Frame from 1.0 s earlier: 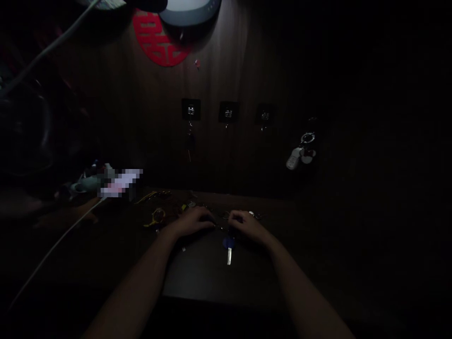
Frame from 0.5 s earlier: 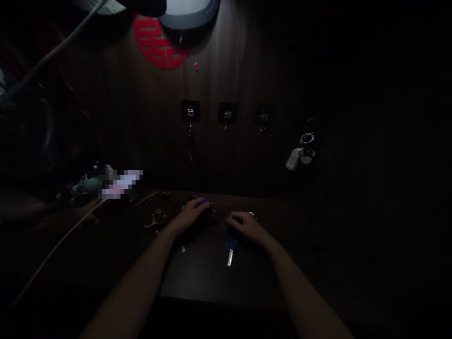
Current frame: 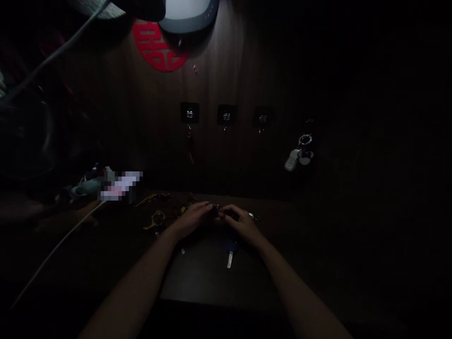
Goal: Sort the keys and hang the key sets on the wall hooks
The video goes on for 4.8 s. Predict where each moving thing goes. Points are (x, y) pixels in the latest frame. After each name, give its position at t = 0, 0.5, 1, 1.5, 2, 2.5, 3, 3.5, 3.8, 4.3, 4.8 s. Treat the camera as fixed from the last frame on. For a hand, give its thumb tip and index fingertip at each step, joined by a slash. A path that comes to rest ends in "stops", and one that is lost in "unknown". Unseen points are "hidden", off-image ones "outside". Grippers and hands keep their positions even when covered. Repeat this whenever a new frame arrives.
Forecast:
dark key set with small clasp: (216, 213) (225, 214) (224, 214) (214, 206) (187, 153) (188, 139) (190, 141) stops
left hand: (213, 206)/(218, 209) (215, 207)/(222, 209) (226, 217)/(224, 207) (214, 201)/(214, 201) (187, 148)/(186, 150) (186, 132)/(184, 134) (190, 145)/(187, 140) (193, 174)/(190, 169) (199, 192)/(196, 188) (199, 211)/(203, 204) (210, 229)/(205, 213)
right hand: (224, 216)/(221, 212) (234, 204)/(234, 203) (228, 208)/(229, 207) (235, 201)/(233, 203) (231, 206)/(229, 208) stops

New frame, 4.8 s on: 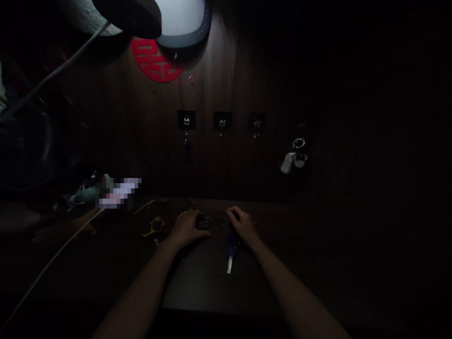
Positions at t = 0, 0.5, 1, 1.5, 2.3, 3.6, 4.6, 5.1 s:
key set with silver carabiner and dark fob: (204, 223) (210, 223) (213, 218) (213, 219) (219, 217) (202, 200) (186, 150) (187, 151)
left hand: (209, 234)/(204, 218) (207, 224)/(210, 216) (211, 215)/(206, 209) (211, 214)/(208, 209) (213, 212)/(220, 210) (204, 191)/(202, 194) (188, 139)/(185, 140) (188, 140)/(187, 143)
right hand: (229, 212)/(226, 215) (224, 217)/(220, 219) (222, 221)/(216, 211) (220, 221)/(213, 215) (224, 208)/(222, 207) (235, 201)/(229, 207) stops

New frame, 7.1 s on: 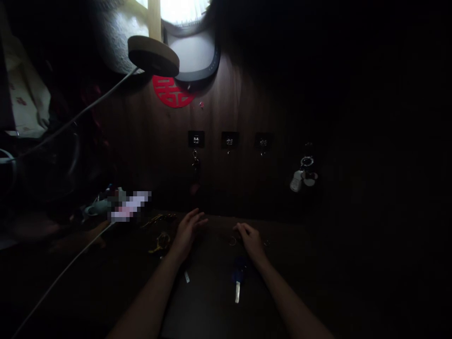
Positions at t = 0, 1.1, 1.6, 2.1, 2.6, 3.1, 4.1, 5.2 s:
dark key set with metal ring: (234, 240) (234, 240) (211, 240) (206, 236) (206, 224) (215, 236) (222, 243) (225, 237)
left hand: (199, 215)/(199, 209) (225, 255)/(234, 241) (214, 245)/(216, 237) (208, 236)/(208, 236) (207, 223)/(205, 219) (216, 234)/(216, 224) (219, 236)/(222, 230) (219, 234)/(223, 230)
right hand: (237, 222)/(233, 230) (239, 225)/(235, 232) (240, 227)/(237, 235) (241, 227)/(238, 234) (245, 231)/(242, 235) (239, 232)/(235, 232) (231, 238)/(226, 235) (231, 232)/(231, 233)

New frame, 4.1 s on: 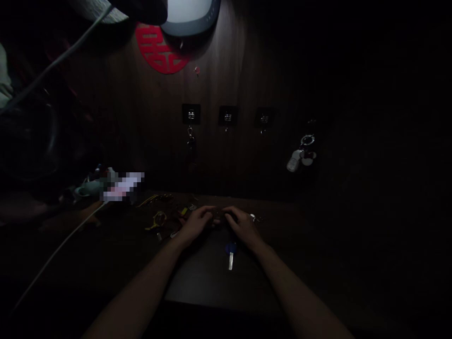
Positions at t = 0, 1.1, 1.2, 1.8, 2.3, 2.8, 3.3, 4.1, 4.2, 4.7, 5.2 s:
dark key set with metal ring: (218, 219) (221, 214) (221, 215) (221, 217) (255, 172) (262, 140) stops
left hand: (215, 213)/(219, 208) (215, 211)/(219, 208) (217, 213)/(221, 209) (218, 213)/(219, 213) (213, 215)/(215, 218) (213, 218)/(216, 220) (213, 218)/(216, 220) (209, 214)/(213, 212) (204, 210)/(208, 206) (187, 211)/(189, 203) (190, 204)/(192, 201)
right hand: (227, 215)/(222, 212) (228, 209)/(227, 210) (227, 210)/(225, 212) (225, 212)/(224, 214) (258, 167)/(257, 172) (266, 135)/(265, 139) (260, 148)/(260, 146) (234, 202)/(232, 202) (232, 204)/(230, 205) (229, 210)/(225, 210) (229, 210)/(224, 210)

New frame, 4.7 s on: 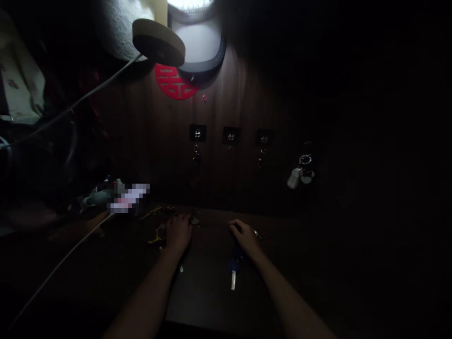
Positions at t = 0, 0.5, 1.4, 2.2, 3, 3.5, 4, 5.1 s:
key set with yellow tag: (189, 222) (191, 220) (213, 225) (219, 224) (217, 224) (217, 226) (240, 204) (259, 161)
left hand: (189, 225)/(191, 217) (193, 218)/(194, 215) (212, 221)/(215, 217) (217, 225)/(221, 220) (214, 222)/(218, 219) (215, 222)/(219, 219) (213, 234)/(218, 232) (213, 234)/(218, 232)
right hand: (231, 225)/(227, 226) (231, 225)/(226, 225) (221, 228)/(218, 221) (226, 222)/(223, 221) (220, 227)/(220, 225) (226, 221)/(225, 222) (248, 197)/(248, 200) (265, 155)/(265, 155)

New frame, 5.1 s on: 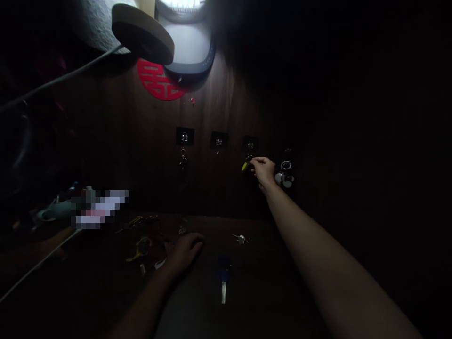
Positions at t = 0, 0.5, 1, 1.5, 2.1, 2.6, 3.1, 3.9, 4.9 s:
key set with dark red tag: hidden hidden (163, 244) (177, 241) (193, 238) (207, 233) (207, 234) (206, 239) (210, 238)
left hand: (202, 244)/(207, 241) (201, 244)/(206, 241) (193, 234)/(197, 231) (184, 233)/(187, 220) (194, 236)/(195, 236) (203, 231)/(204, 232) (200, 230)/(203, 227) (204, 230)/(205, 226) (204, 236)/(208, 227)
right hand: (252, 161)/(252, 160) (243, 184)/(243, 181) (236, 222)/(234, 220) (236, 225)/(232, 222) (225, 232)/(218, 229) (209, 235)/(210, 234) (213, 233)/(211, 231) (208, 234)/(210, 232) (215, 230)/(212, 232)

